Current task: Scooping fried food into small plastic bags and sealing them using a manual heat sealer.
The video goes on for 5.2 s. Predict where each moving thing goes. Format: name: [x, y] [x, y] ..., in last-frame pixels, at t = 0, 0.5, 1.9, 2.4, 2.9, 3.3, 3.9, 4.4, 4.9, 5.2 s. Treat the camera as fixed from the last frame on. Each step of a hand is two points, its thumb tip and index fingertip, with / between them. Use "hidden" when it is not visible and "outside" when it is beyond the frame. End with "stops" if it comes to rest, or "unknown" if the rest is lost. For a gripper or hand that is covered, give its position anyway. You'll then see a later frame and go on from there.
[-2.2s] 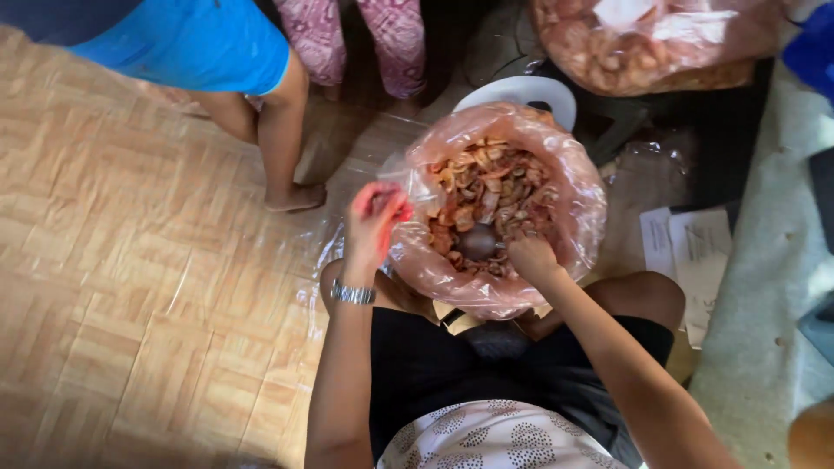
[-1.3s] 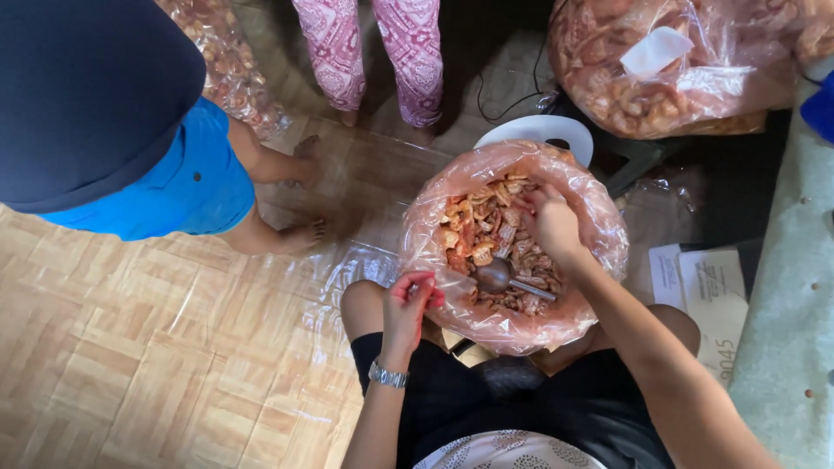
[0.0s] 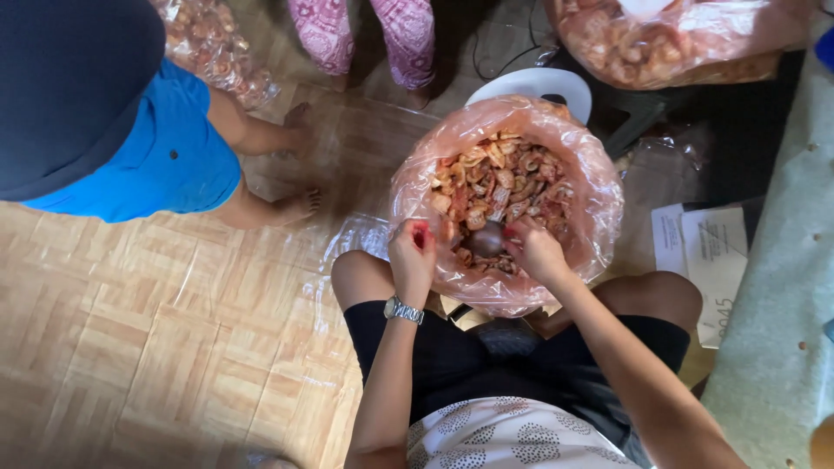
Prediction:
metal scoop: [487, 240] [492, 239] [494, 206] [529, 212] [560, 217] [573, 220] [586, 206] [509, 252] stops
small clear plastic bag: [443, 232] [429, 238] [440, 216] [464, 205] [527, 210] [541, 215] [514, 202] [501, 202] [519, 201] [530, 210]
left hand: [430, 232]/[430, 230] [412, 229]/[411, 228] [421, 210]/[423, 210] [450, 198]/[449, 198] [509, 198]/[507, 200] [523, 197]/[521, 198] [492, 189]/[491, 190] [490, 182]/[487, 183] [510, 185]/[510, 183] [533, 197]/[533, 189]
right hand: [506, 249]/[508, 236] [509, 253]/[515, 264] [518, 243]/[521, 228] [541, 252]/[547, 234] [597, 240]/[604, 232] [611, 227]/[614, 235] [641, 218]/[629, 227] [535, 249]/[542, 211] [533, 205]/[533, 191] [535, 217]/[533, 207]

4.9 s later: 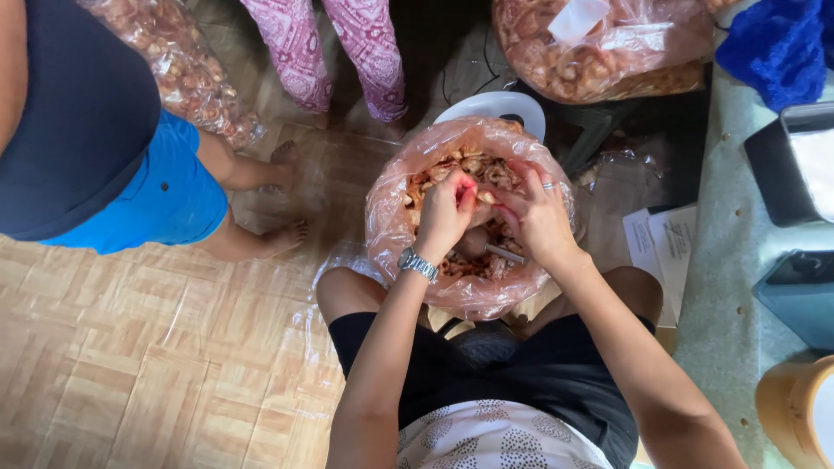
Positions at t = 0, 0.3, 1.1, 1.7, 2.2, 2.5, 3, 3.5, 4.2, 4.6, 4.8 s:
small clear plastic bag: [483, 206] [492, 211] [508, 222] [505, 239] [533, 249] [546, 274] [551, 272] [556, 278] [565, 265] outside outside
left hand: [474, 193]/[474, 191] [494, 200]/[493, 193] [466, 240]/[472, 195] [495, 252]/[501, 201] [519, 285]/[530, 233] [523, 286]/[556, 257] [538, 313]/[564, 264] [526, 314]/[549, 267] [560, 311]/[573, 244] [777, 388]/[783, 281] outside
right hand: [496, 208]/[495, 195] [497, 217]/[494, 208] [554, 241]/[542, 226] [542, 240]/[511, 226] [563, 244]/[548, 241] [591, 281]/[560, 253] [575, 267]/[553, 260] [585, 265]/[558, 270] [598, 237]/[598, 222] outside outside

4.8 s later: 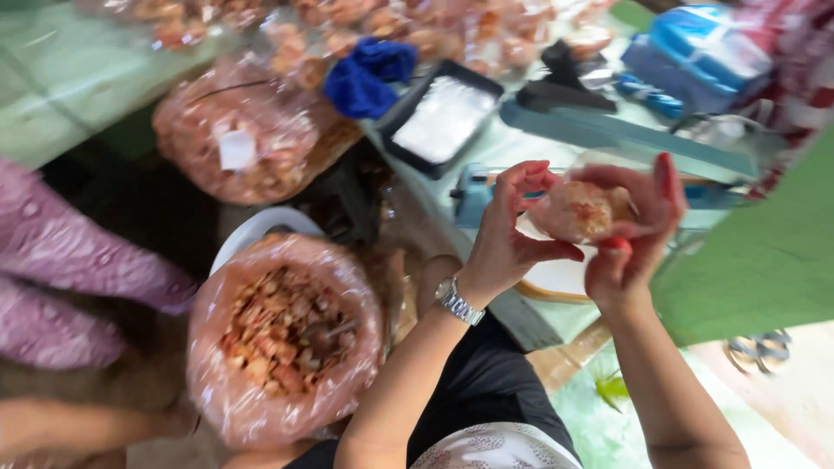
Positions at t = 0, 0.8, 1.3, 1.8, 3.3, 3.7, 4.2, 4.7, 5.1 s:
small clear plastic bag: [582, 211] [633, 222] [631, 262] [585, 222] [588, 228] [597, 225] [598, 223] [604, 222] [594, 225]
teal heat sealer lever with black grip: [623, 135] [623, 135] [623, 135] [623, 135] [635, 180] [646, 186] [630, 186] [641, 182] [633, 182]
left hand: [581, 262]/[545, 165] [614, 205]/[610, 200] [596, 201]/[576, 205] [554, 177]/[539, 178] [487, 122]/[493, 129] [600, 229]/[581, 197] [599, 225]/[602, 192] [615, 221]/[601, 193] [611, 220]/[590, 192]
right hand: [618, 242]/[666, 161] [630, 208]/[632, 200] [649, 217]/[652, 213] [607, 185]/[608, 190] [508, 144]/[521, 101] [511, 138]/[516, 139] [516, 132]/[520, 158] [508, 132]/[514, 159] [501, 137]/[511, 155]

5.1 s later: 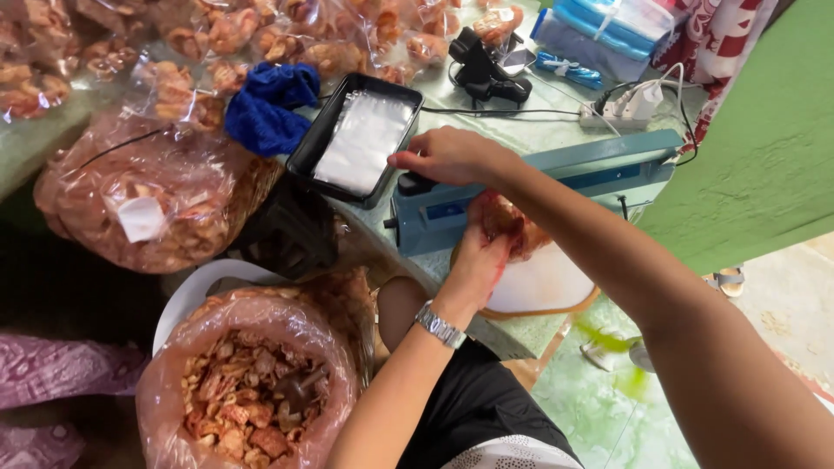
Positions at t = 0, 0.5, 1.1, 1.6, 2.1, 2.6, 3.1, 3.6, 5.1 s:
metal scoop: [297, 388] [297, 388] [297, 388] [297, 388] [297, 388] [297, 388] [297, 388] [304, 372] [277, 377]
small clear plastic bag: [511, 224] [490, 261] [423, 295] [419, 128] hidden hidden hidden hidden hidden
small clear plastic bag: hidden hidden hidden [339, 134] [373, 131] [313, 139] [186, 421] outside outside
teal heat sealer lever with black grip: [541, 163] [553, 132] [553, 132] [553, 132] [553, 132] [553, 132] hidden hidden hidden
left hand: [524, 217]/[499, 189] [502, 296]/[492, 233] [407, 403]/[337, 304] [338, 181]/[326, 152] [369, 183]/[373, 170] [300, 145]/[297, 143] [167, 426]/[153, 425] outside outside
right hand: [390, 160]/[412, 168] [546, 60]/[509, 71] [460, 335]/[436, 265] [447, 198]/[399, 107] [414, 359]/[394, 338] [393, 356]/[372, 334] [327, 376]/[312, 365] [324, 368]/[332, 359] [309, 381]/[308, 374]

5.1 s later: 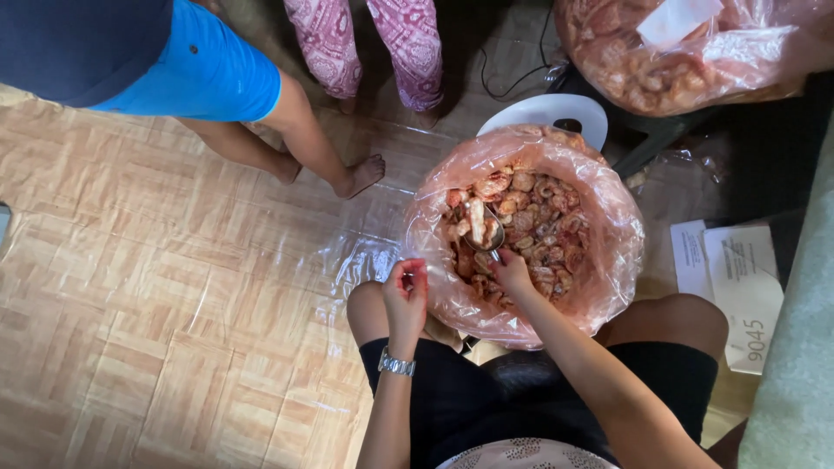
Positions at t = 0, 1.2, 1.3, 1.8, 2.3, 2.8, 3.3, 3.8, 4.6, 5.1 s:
metal scoop: [483, 229] [558, 261] [559, 261] [567, 243] [583, 233] [526, 271] stops
small clear plastic bag: [430, 267] [518, 263] [523, 259] [536, 250] [526, 247] [509, 255] [531, 254] [562, 260] [546, 264] [658, 310]
left hand: [423, 268]/[423, 264] [510, 238]/[517, 237] [514, 237]/[518, 236] [523, 235]/[523, 231] [510, 233]/[509, 234] [492, 231]/[491, 230] [526, 235]/[524, 231] [539, 231]/[539, 227] [542, 218]/[541, 215] [647, 372]/[665, 308]
right hand: [492, 261]/[494, 255] [601, 280]/[597, 268] [598, 280]/[597, 269] [607, 250]/[604, 263] [648, 249]/[641, 263] [552, 284]/[556, 244] [536, 271]/[546, 239] [574, 255]/[585, 235] [567, 278]/[563, 250] [695, 285]/[703, 285]

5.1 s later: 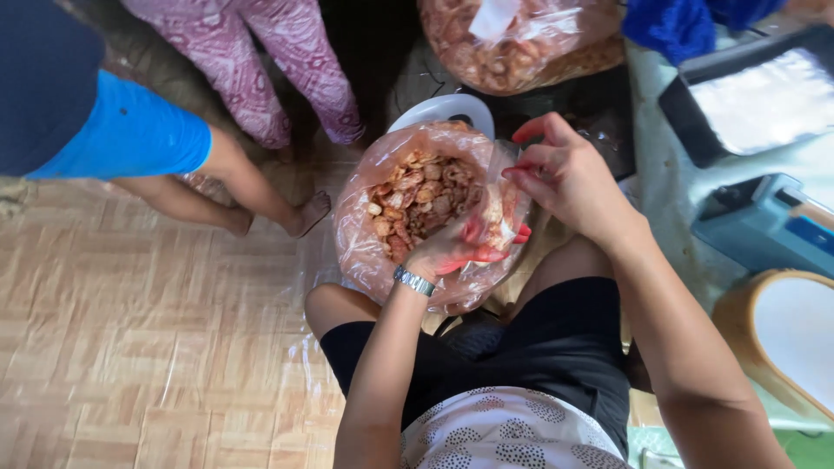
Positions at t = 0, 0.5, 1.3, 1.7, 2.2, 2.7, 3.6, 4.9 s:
small clear plastic bag: [499, 208] [785, 264] outside outside outside outside outside outside
left hand: [510, 260]/[516, 211] [690, 311]/[743, 229] outside outside outside outside outside outside/[818, 215]
right hand: [514, 180]/[518, 178] [804, 369]/outside outside outside outside outside outside outside

